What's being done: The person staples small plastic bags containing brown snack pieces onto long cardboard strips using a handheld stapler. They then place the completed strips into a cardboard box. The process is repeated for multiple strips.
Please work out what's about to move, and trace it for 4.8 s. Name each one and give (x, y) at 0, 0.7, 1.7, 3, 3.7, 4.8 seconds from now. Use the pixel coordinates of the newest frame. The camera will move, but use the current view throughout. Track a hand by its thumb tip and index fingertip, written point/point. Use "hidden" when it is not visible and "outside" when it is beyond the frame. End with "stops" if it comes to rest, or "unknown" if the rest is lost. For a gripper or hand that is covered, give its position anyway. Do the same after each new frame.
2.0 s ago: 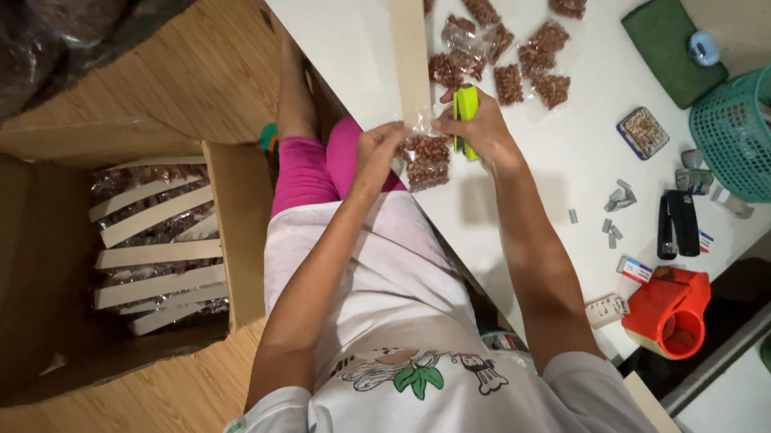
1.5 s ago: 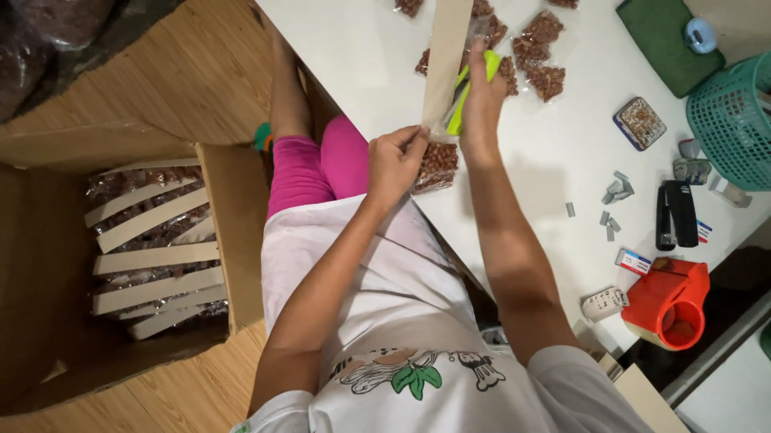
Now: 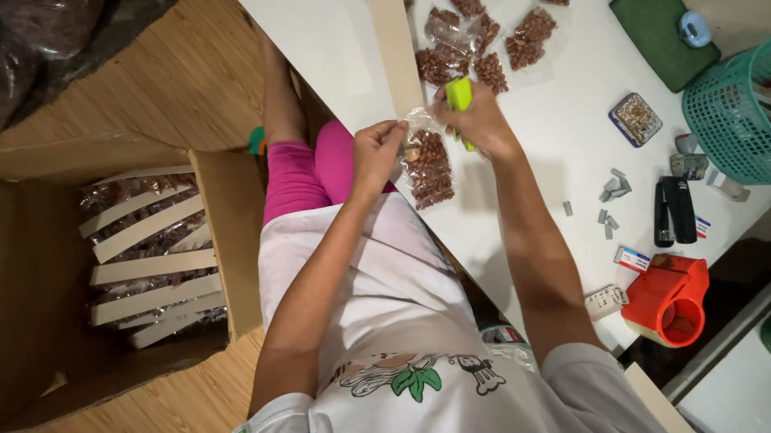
lime green stapler: (460, 103) (461, 85) (471, 104) (515, 105) (493, 99) (497, 100)
labeled cardboard strip: (401, 70) (435, 68) (412, 79) (407, 96) (419, 96) (415, 114)
small bag of brown snacks: (430, 174) (443, 176) (436, 184) (440, 201) (444, 201) hidden
small bag of brown snacks: (424, 147) (444, 151) (436, 166) (437, 181) (443, 185) hidden
small bag of brown snacks: (523, 51) (523, 51) (427, 142) (427, 154) (437, 164) hidden
small bag of brown snacks: (490, 73) (490, 73) (490, 73) (476, 119) (431, 139) (427, 144)
small bag of brown snacks: (484, 32) (484, 32) (484, 32) (484, 32) (484, 32) (488, 73)
left hand: (406, 123)/(409, 123) (422, 132)/(428, 134) (407, 115)/(412, 115) (406, 124)/(408, 122) (415, 114)/(420, 115) (398, 114)/(400, 111)
right hand: (434, 100)/(441, 96) (459, 46)/(455, 68) (439, 112)/(442, 98) (483, 119)/(485, 100) (476, 84)/(469, 82) (497, 106)/(504, 83)

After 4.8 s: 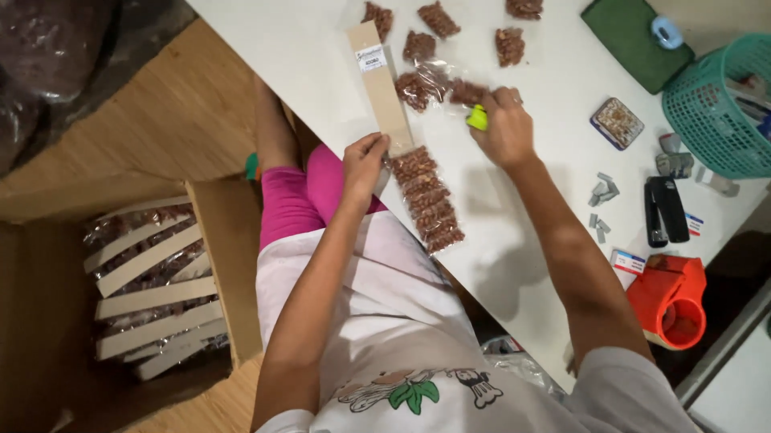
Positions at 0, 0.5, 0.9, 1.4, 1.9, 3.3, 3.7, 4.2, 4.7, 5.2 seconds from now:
lime green stapler: (478, 118) (452, 113) (474, 87) (431, 92) (491, 83) (457, 80) (464, 93) (449, 106) (447, 84) (530, 45)
labeled cardboard strip: (399, 137) (407, 131) (420, 128) (410, 138) (403, 151) (405, 158) (400, 166) (418, 159) (433, 160) (426, 177)
small bag of brown snacks: (467, 93) (417, 157) (428, 161) (421, 162) (411, 166) hidden hidden hidden hidden hidden
small bag of brown snacks: (434, 83) (434, 83) (441, 86) (450, 90) (459, 94) (408, 165) (400, 167) hidden hidden hidden
small bag of brown snacks: (413, 91) (413, 91) (413, 91) (413, 91) (413, 91) (413, 91) (446, 105) (417, 153) (433, 156) (424, 162)
left hand: (383, 139)/(385, 135) (392, 132)/(398, 142) (412, 131)/(409, 153) (401, 135)/(404, 144) (386, 135)/(387, 139) (386, 142)/(383, 159) (370, 142)/(376, 143) (393, 127)/(402, 138) (412, 130)/(418, 139) (398, 137)/(394, 156)
right hand: (478, 124)/(483, 102) (422, 124)/(424, 106) (479, 44)/(452, 70) (429, 50)/(421, 72) (454, 88)/(461, 81) (441, 55)/(441, 68) (440, 110)/(442, 102) (419, 118)/(424, 111) (450, 32)/(440, 66) (500, 35)/(513, 44)

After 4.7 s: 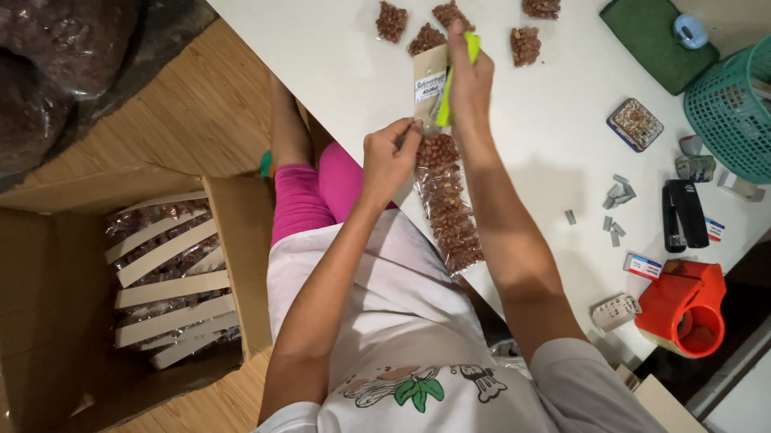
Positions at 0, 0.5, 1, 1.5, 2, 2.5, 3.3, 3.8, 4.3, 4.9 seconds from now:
lime green stapler: (454, 79) (542, 41) (452, 155) (412, 184) (417, 222) (402, 197) (412, 186) (552, 61) (547, 60) (520, 109)
labeled cardboard strip: (440, 156) (433, 174) (431, 177) (431, 177) (431, 177) (431, 177) (431, 177) (431, 185) (445, 191) (457, 195)
small bag of brown snacks: (524, 46) (524, 46) (524, 46) (524, 46) (524, 46) (524, 46) (524, 46) (524, 46) (524, 46) (471, 166)
short strip of staples: (570, 216) (570, 216) (570, 216) (570, 216) (570, 216) (461, 222) hidden hidden hidden hidden
left hand: (418, 126)/(425, 135) (405, 133)/(401, 152) (473, 182)/(476, 160) (470, 232)/(457, 164) (425, 236)/(404, 211) (423, 204)/(399, 181) (446, 202)/(413, 182) (402, 123)/(374, 107) (415, 136)/(407, 116) (428, 148)/(436, 136)
right hand: (458, 27)/(447, 62) (512, 31)/(525, 40) (453, 139)/(439, 149) (435, 189)/(433, 199) (516, 215)/(528, 209) (460, 229)/(462, 213) (429, 177)/(426, 194) (541, 67)/(537, 65) (532, 74)/(552, 66) (483, 127)/(487, 110)

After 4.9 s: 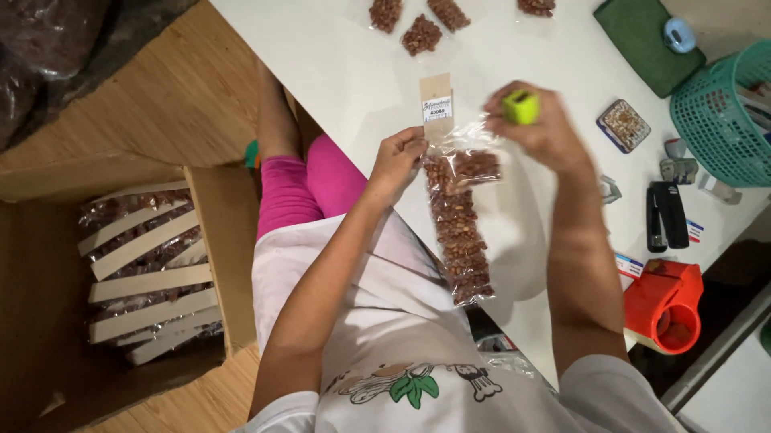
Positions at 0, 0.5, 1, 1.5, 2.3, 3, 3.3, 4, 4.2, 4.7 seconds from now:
lime green stapler: (520, 108) (491, 113) (500, 100) (595, 158) (526, 240) (480, 252) (487, 252) (663, 403) (668, 399) (498, 319)
labeled cardboard strip: (452, 192) (454, 189) (465, 193) (433, 187) hidden hidden hidden hidden hidden hidden
labeled cardboard strip: hidden hidden hidden hidden outside outside outside outside outside (641, 270)
small bag of brown snacks: (470, 164) (449, 156) (471, 161) (420, 210) hidden hidden hidden hidden hidden hidden
left hand: (425, 144)/(433, 132) (436, 129)/(441, 129) (459, 136)/(466, 139) (391, 190)/(398, 192) (277, 239)/(250, 200) (308, 245)/(295, 226) (310, 243)/(298, 225) (314, 240)/(304, 223) (313, 243)/(305, 226) (406, 236)/(433, 239)
right hand: (483, 125)/(488, 107) (461, 120)/(466, 107) (521, 45)/(497, 82) (615, 125)/(587, 123) (503, 245)/(511, 244) (464, 258)/(474, 249) (470, 261)/(479, 252) (638, 426)/(660, 389) (650, 423)/(670, 389) (520, 307)/(511, 292)

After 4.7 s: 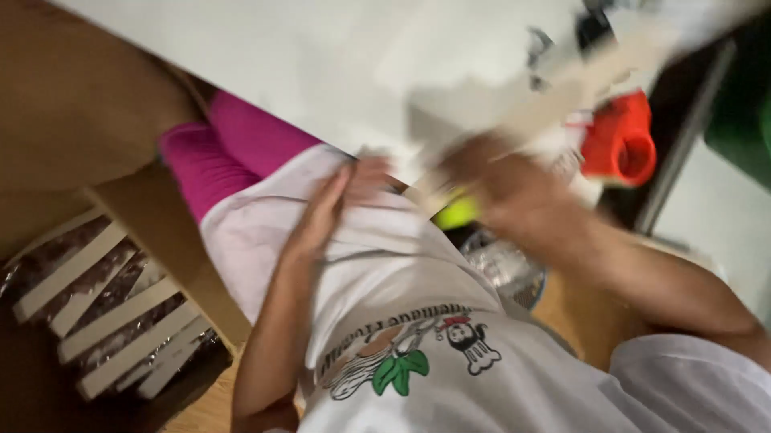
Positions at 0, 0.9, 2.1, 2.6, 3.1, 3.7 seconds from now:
lime green stapler: (458, 212) outside (342, 27) (349, 29) outside outside
labeled cardboard strip: (578, 90) (240, 209) outside outside outside outside
small bag of brown snacks: hidden outside (312, 100) (321, 98) (331, 98) (325, 108)
small bag of brown snacks: hidden outside hidden hidden hidden (379, 44)
left hand: (340, 166)/(373, 161) (272, 262)/(261, 236) (254, 40)/(250, 33) (292, 67)/(295, 65) (306, 64)/(307, 99) (296, 74)/(291, 68)
right hand: (476, 191)/(462, 179) outside (297, 65)/(301, 44) (317, 38)/(314, 20) outside outside

